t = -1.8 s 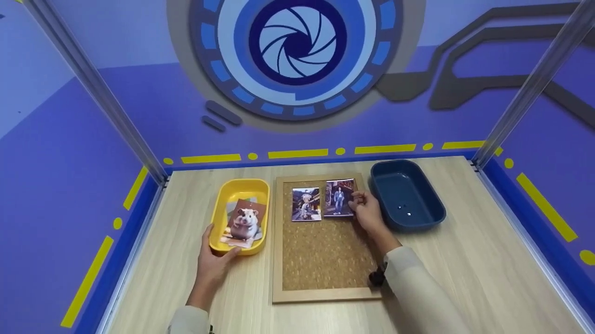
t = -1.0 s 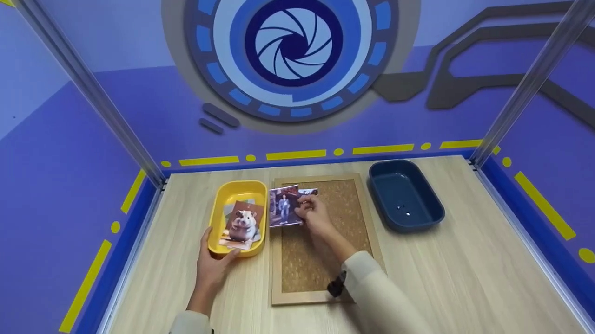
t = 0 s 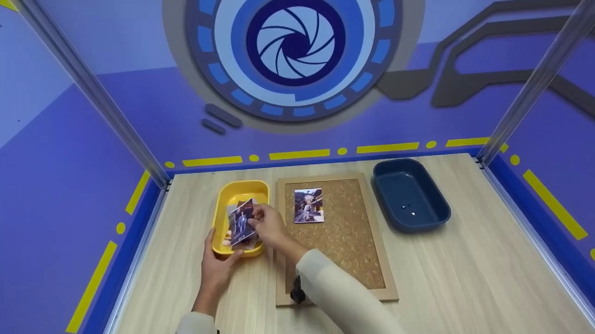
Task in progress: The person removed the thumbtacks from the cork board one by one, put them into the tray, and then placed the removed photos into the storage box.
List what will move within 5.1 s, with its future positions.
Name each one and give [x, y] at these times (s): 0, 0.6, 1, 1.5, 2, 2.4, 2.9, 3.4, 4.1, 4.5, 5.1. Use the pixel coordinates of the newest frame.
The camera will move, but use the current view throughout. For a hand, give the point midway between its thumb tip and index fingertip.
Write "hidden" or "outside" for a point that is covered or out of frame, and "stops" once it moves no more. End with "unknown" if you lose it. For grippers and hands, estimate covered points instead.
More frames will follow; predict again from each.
right hand: [255, 222] [249, 233] [252, 227] [277, 216] [319, 217] [346, 222] [355, 222] [350, 223] [347, 227] [347, 226] [341, 223]

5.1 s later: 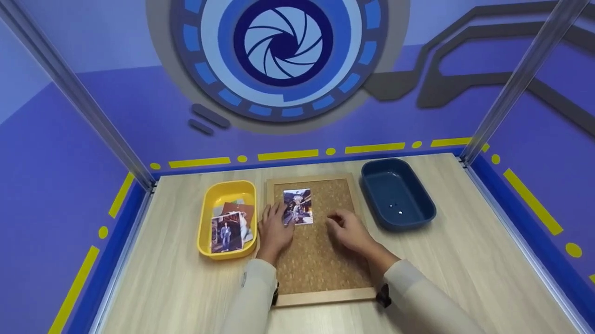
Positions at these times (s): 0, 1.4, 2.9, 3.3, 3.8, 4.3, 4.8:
right hand: [330, 223] [301, 211] [302, 200] stops

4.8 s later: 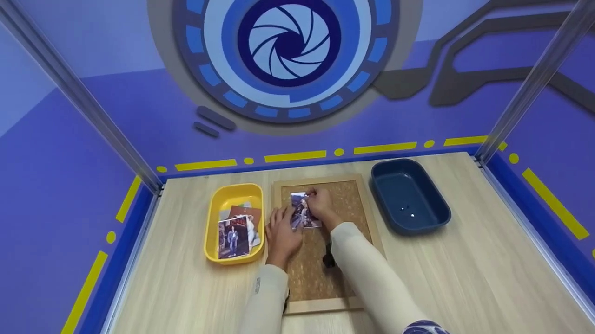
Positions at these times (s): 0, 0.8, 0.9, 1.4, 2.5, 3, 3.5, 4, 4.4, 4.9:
small metal thumbtack: [306, 194] [307, 194] [306, 194] [306, 195] [306, 195] [308, 197] [337, 194] [390, 193] [409, 198] hidden
right hand: [311, 200] [310, 201] [310, 201] [309, 202] [310, 203] [312, 205] [339, 200] [394, 197] [412, 202] [418, 210]

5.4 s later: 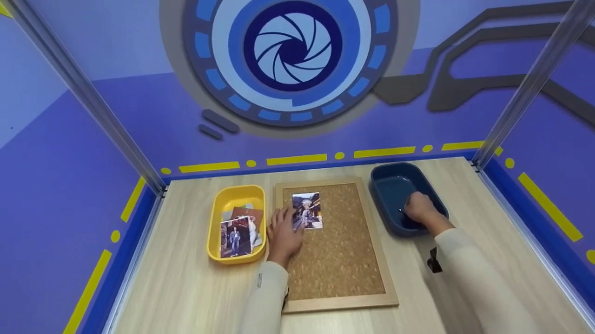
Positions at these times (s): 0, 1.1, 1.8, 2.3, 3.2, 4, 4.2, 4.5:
right hand: [411, 211] [401, 192] [355, 214] [331, 220] [321, 211] stops

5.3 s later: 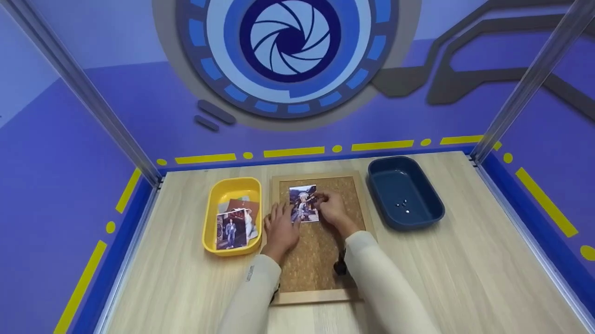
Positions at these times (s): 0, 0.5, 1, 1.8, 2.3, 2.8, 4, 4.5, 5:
photo of white-haired character: [304, 204] [304, 204] [304, 203] [305, 204] [305, 203] [305, 202] [293, 205] [278, 202] [258, 213]
left hand: [300, 214] [283, 212] [222, 235] [218, 236] unknown
right hand: [319, 203] [320, 203] [320, 203] [321, 204] [321, 203] [322, 202] [310, 204] [295, 202] [274, 210]

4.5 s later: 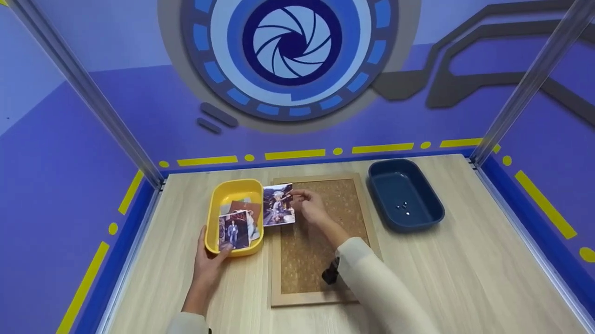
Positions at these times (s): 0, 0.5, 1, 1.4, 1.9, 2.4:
photo of white-haired character: [279, 204] [259, 214] [249, 219] [239, 224] [236, 230] [235, 230]
right hand: [296, 204] [276, 211] [261, 214] [252, 219] [248, 225] [262, 212]

